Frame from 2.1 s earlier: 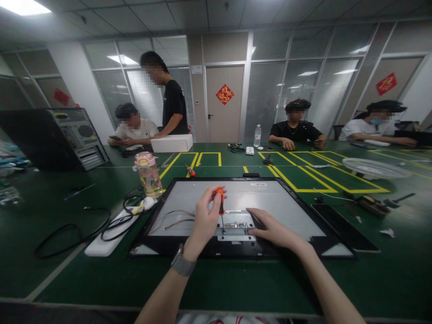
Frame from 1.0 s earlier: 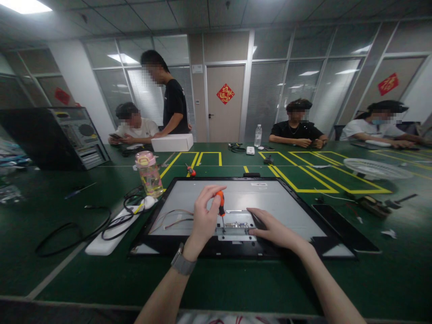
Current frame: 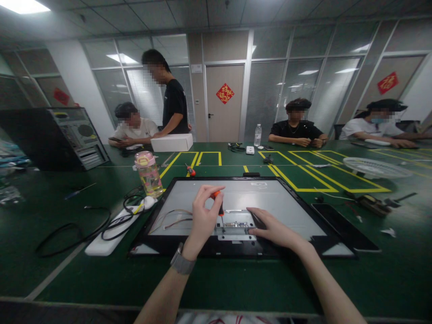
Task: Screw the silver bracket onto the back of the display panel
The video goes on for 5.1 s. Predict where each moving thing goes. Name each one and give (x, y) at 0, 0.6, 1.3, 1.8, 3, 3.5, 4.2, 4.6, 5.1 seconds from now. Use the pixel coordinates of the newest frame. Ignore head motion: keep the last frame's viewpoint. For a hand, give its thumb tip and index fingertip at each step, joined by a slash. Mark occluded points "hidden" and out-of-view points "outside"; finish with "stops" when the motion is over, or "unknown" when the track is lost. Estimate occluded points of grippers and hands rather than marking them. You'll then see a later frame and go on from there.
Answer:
orange and black screwdriver: (220, 208) (219, 208) (218, 207) (216, 208) (221, 207) (224, 205) (235, 208) (237, 209) (251, 210)
left hand: (220, 194)/(225, 189) (216, 192)/(222, 187) (218, 192)/(221, 187) (214, 192)/(220, 188) (224, 196)/(221, 190) (226, 202)/(229, 183) (234, 202)/(229, 186) (236, 204)/(233, 189) (255, 207)/(261, 197)

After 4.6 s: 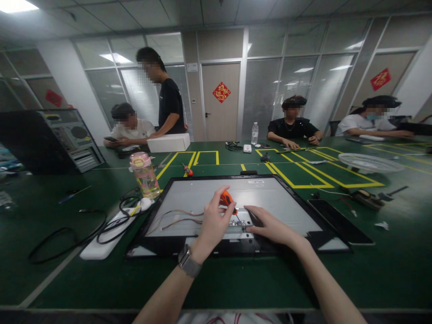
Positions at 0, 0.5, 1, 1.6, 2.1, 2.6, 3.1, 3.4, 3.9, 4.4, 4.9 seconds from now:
orange and black screwdriver: (233, 208) (247, 209) (240, 207) stops
left hand: (233, 203)/(229, 188) (251, 205)/(256, 195) (240, 196)/(248, 188) (247, 203)/(248, 194) (244, 199)/(244, 193) (236, 193)/(241, 187) (234, 193)/(241, 184) (238, 195)/(239, 185) (233, 194)/(242, 188) (241, 197)/(247, 192) (238, 196)/(244, 189)

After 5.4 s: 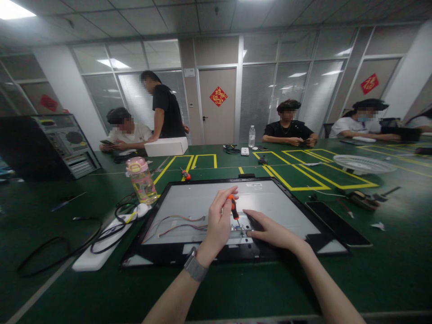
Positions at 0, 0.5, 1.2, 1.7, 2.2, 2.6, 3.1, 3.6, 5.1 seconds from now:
left hand: (230, 199)/(239, 189) (238, 202)/(241, 190) (239, 204)/(242, 189) (238, 202)/(237, 191) (232, 200)/(235, 186) (231, 200)/(237, 185) (234, 201)/(238, 187) stops

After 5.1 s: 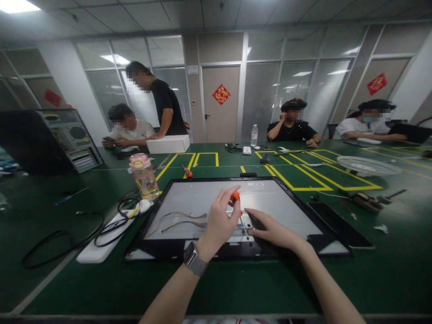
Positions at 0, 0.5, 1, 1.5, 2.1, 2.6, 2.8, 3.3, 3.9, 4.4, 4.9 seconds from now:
orange and black screwdriver: (240, 210) (239, 209) (240, 208) (239, 210) (241, 210) (241, 210) (241, 209) (219, 197) (217, 204) (218, 206) (216, 208)
left hand: (238, 202)/(243, 188) (240, 203)/(242, 189) (237, 203)/(243, 186) (240, 203)/(243, 190) (240, 204)/(243, 188) (240, 207)/(244, 186) (240, 204)/(242, 187) (217, 190)/(208, 174) (218, 197)/(214, 185) (220, 199)/(216, 186) (218, 195)/(217, 188)

